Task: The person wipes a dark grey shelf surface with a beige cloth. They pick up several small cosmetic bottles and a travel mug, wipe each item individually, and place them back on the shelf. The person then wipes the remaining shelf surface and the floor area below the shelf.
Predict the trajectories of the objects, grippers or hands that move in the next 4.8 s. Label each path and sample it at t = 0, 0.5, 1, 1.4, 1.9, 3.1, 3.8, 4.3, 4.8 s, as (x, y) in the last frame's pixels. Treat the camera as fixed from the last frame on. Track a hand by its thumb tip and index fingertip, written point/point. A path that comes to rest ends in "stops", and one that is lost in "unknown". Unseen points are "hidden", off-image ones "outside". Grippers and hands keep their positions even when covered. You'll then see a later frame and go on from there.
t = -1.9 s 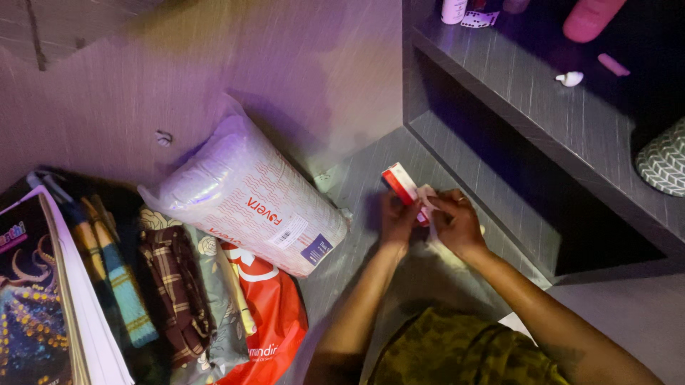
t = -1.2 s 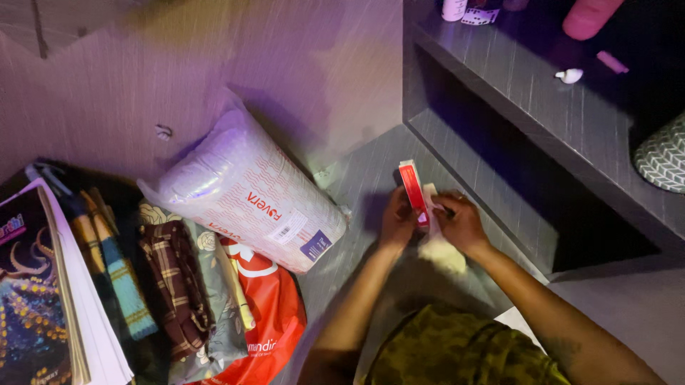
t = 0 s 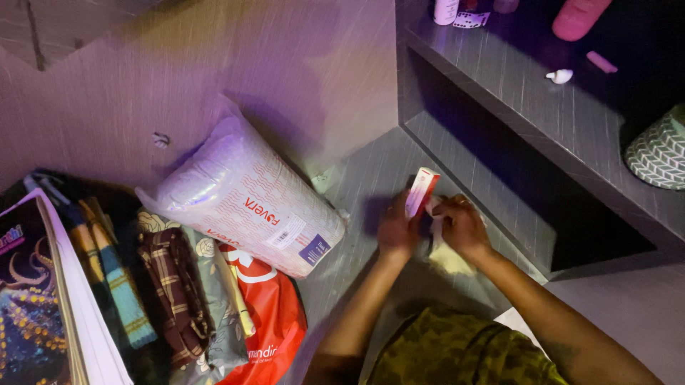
red and white slim carton: (421, 194) (424, 186) (455, 144) (516, 113) (577, 98) (607, 107) stops
beige cloth: (446, 246) (443, 251) (451, 218) stops
white bottle with orange cap: (445, 11) (445, 11) (445, 11) (445, 11) (445, 11) (445, 11) (445, 11) outside outside
left hand: (419, 214)/(406, 190) (428, 207)/(416, 184) (461, 177)/(450, 150) (536, 155)/(528, 115) (602, 114)/(596, 80) (484, 66)/(492, 38) outside outside (480, 21)/(467, 3)
right hand: (445, 219)/(433, 211) (432, 217)/(437, 188) (464, 188)/(476, 163) (543, 166)/(561, 135) (602, 153)/(636, 114) (497, 86)/(498, 59) (481, 32)/outside (479, 41)/(484, 5) (487, 40)/(494, 5)

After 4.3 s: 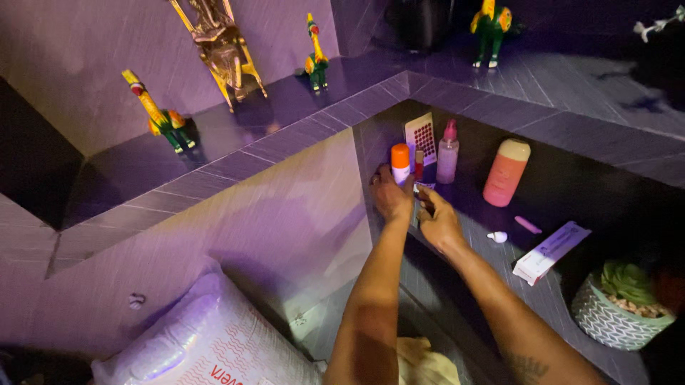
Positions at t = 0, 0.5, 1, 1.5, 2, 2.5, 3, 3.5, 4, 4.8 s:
beige cloth: (425, 364) (425, 364) (425, 364) (425, 364) (425, 364) (425, 364) (425, 364) outside outside outside
white bottle with orange cap: (400, 164) (411, 183) (420, 195) (430, 197) (427, 201) (404, 263) (375, 351) (365, 379) (366, 380) (364, 352)
left hand: (411, 177)/(389, 168) (418, 197)/(406, 185) (419, 213)/(408, 192) (431, 218)/(418, 196) (426, 222)/(413, 200) (413, 284)/(398, 262) (387, 375)/(377, 355) outside/(361, 383) outside (370, 375)/(370, 358)
right hand: (422, 211)/(420, 186) (428, 210)/(428, 186) (422, 214)/(431, 203) (431, 216)/(440, 203) (427, 218)/(436, 209) (420, 271)/(419, 267) (392, 374)/(392, 363) outside/(377, 378) (398, 375)/(390, 350) (377, 384)/(368, 367)

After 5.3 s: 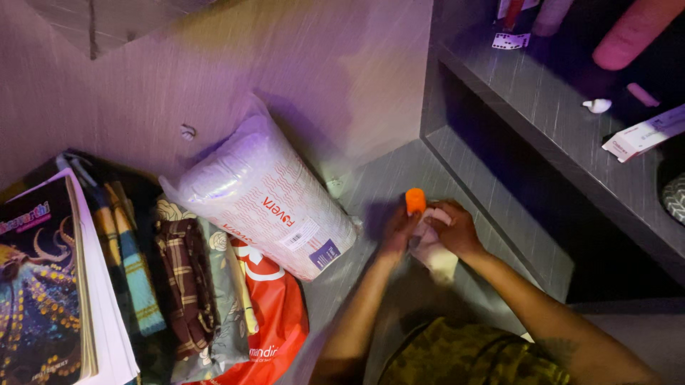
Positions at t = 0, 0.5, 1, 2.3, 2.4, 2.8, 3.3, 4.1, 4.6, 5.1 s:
beige cloth: (435, 246) (423, 230) (435, 249) (434, 250) (437, 252) (436, 252) (425, 235) (441, 271) (499, 252) (499, 252)
white bottle with orange cap: (416, 205) (405, 196) (422, 198) (417, 194) (416, 195) (410, 196) (401, 195) (413, 199) (442, 181) (524, 136)
left hand: (417, 219)/(418, 206) (406, 203)/(411, 195) (426, 213)/(418, 192) (421, 206)/(423, 191) (419, 206)/(419, 191) (417, 207)/(415, 198) (410, 204)/(407, 195) (417, 207)/(411, 192) (452, 198)/(441, 176) (539, 164)/(530, 128)
right hand: (427, 220)/(427, 207) (422, 224)/(425, 195) (431, 224)/(431, 204) (447, 205)/(433, 200) (445, 207)/(432, 203) (440, 209)/(428, 200) (424, 215)/(420, 190) (427, 241)/(434, 217) (453, 205)/(465, 183) (553, 170)/(584, 133)

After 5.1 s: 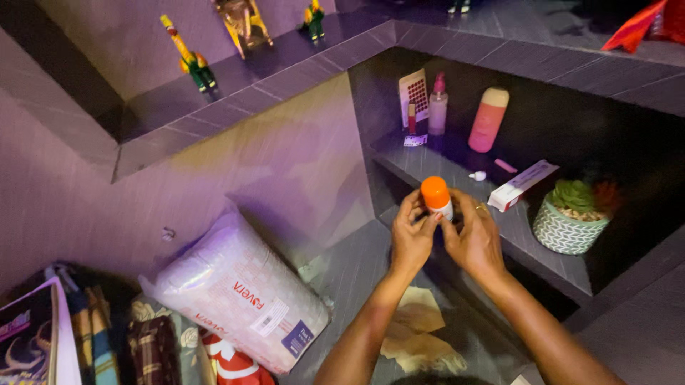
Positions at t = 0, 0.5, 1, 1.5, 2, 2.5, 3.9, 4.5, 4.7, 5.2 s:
beige cloth: (417, 334) (417, 334) (417, 334) (417, 334) (417, 334) (417, 334) (417, 334) (417, 334) (411, 327) (391, 272)
white bottle with orange cap: (437, 199) (479, 172) (500, 157) (504, 143) (504, 137) (502, 160) stops
pink bottle with white cap: (488, 120) (488, 120) (488, 120) (488, 120) (488, 120) (489, 103) (445, 177) (383, 274) (375, 286) (367, 286)
left hand: (439, 216)/(425, 191) (477, 187)/(467, 163) (491, 180)/(472, 147) (490, 170)/(488, 157) (479, 166)/(480, 142) (488, 125)/(469, 107) (448, 199)/(438, 180) (388, 289)/(379, 275) (383, 297)/(377, 285) (374, 296)/(367, 290)
right hand: (441, 217)/(450, 189) (480, 205)/(497, 171) (498, 197)/(517, 160) (497, 182)/(514, 151) (487, 181)/(496, 154) (480, 188)/(481, 156) (468, 201)/(460, 184) (404, 323)/(397, 297) (398, 342)/(382, 324) (401, 282)/(401, 271)

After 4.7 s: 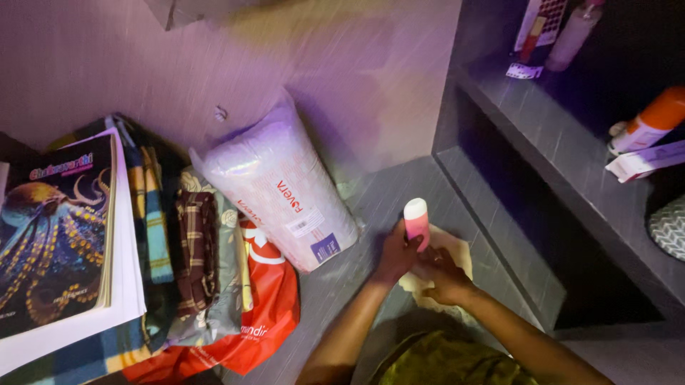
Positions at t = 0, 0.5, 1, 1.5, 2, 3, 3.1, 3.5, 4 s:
beige cloth: (441, 273) (438, 214) (443, 195) (449, 179) (451, 212) (460, 219) (460, 221) (468, 183) (465, 224)
pink bottle with white cap: (416, 224) (402, 221) (431, 221) (431, 158) (438, 174) (447, 191) (449, 194) (443, 199) (449, 177)
left hand: (421, 237)/(417, 224) (409, 233)/(402, 225) (434, 231)/(434, 224) (434, 196)/(436, 181) (417, 182)/(424, 164) (438, 205)/(441, 173) (440, 210)/(441, 175) (435, 210)/(435, 184) (428, 183)/(440, 159)
right hand: (423, 282)/(411, 261) (447, 227)/(451, 216) (456, 204)/(455, 193) (457, 220)/(450, 197) (442, 230)/(462, 188) (458, 211)/(454, 183) (460, 208)/(454, 182) (463, 210)/(450, 193) (446, 214)/(458, 179)

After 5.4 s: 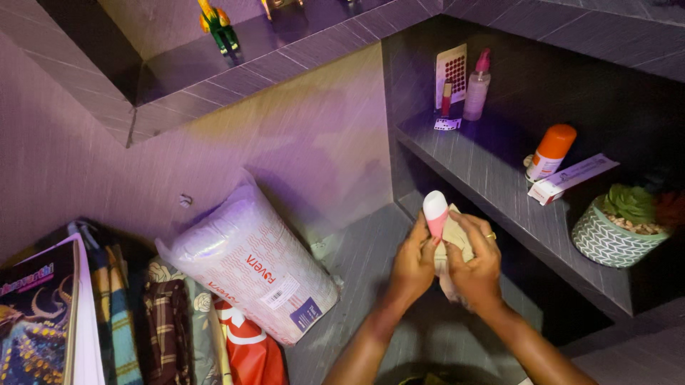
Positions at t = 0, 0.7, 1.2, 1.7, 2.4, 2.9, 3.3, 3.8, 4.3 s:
beige cloth: (453, 246) (446, 259) (449, 260) (451, 240) (443, 244) (437, 271) (442, 276) (437, 288) (443, 318)
pink bottle with white cap: (436, 216) (427, 214) (420, 218) (433, 222) (423, 220) (418, 219) (423, 228) (399, 220) (439, 196)
left hand: (435, 236)/(424, 206) (430, 236)/(426, 213) (430, 233)/(407, 213) (428, 249)/(420, 218) (425, 243)/(423, 220) (425, 245)/(408, 213) (436, 253)/(411, 220) (411, 234)/(390, 210) (449, 214)/(438, 189)
right hand: (450, 244)/(452, 215) (452, 249)/(446, 226) (452, 245)/(450, 223) (454, 242)/(449, 217) (451, 238)/(443, 214) (436, 247)/(433, 221) (441, 244)/(438, 222) (423, 260)/(419, 237) (454, 222)/(458, 199)

